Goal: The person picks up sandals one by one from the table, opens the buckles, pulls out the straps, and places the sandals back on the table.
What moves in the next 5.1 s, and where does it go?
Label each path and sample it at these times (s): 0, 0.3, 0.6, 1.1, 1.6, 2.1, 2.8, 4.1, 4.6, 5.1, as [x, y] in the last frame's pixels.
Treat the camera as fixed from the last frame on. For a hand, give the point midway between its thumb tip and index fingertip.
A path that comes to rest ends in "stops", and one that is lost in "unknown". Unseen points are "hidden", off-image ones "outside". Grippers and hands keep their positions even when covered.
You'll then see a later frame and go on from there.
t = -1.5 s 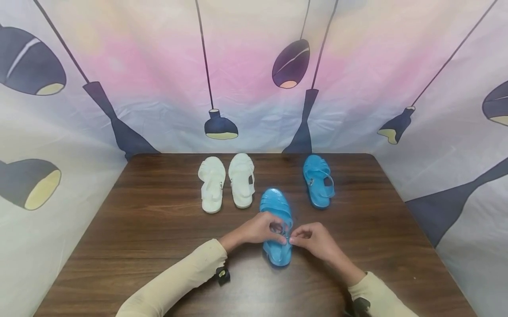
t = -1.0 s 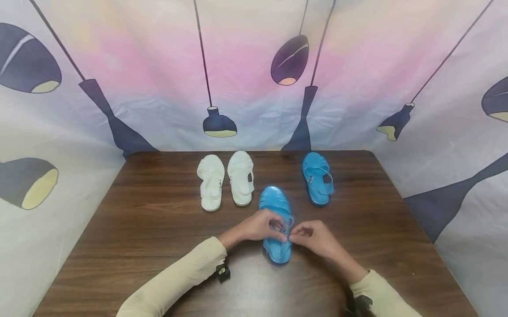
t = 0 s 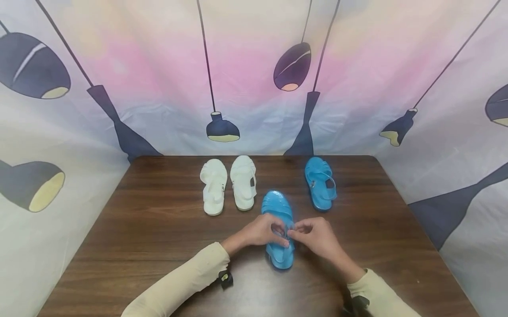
left hand: [282, 243] [281, 243] [280, 243] [280, 243] [280, 242] [282, 241] [283, 238] [278, 234] [275, 233] [271, 230]
right hand: [283, 233] [284, 234] [284, 233] [283, 233] [285, 229] [295, 231] [303, 247] [278, 237] stops

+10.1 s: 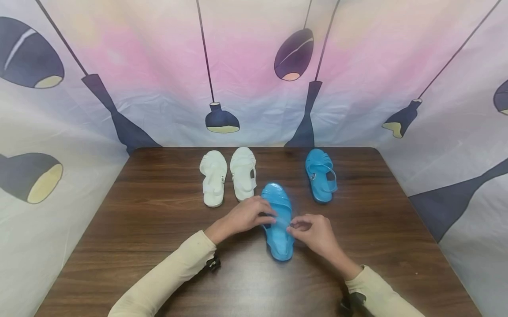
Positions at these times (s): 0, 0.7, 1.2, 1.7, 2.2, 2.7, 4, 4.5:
blue sandal: [278, 221] [278, 222] [278, 222] [277, 221] [277, 221] [278, 221] [287, 178] [289, 174]
left hand: [271, 221] [275, 214] [273, 212] [260, 221] [262, 233] [267, 235] [276, 185] [277, 176]
right hand: [283, 229] [281, 228] [280, 227] [282, 227] [281, 230] [280, 232] [290, 184] [291, 176]

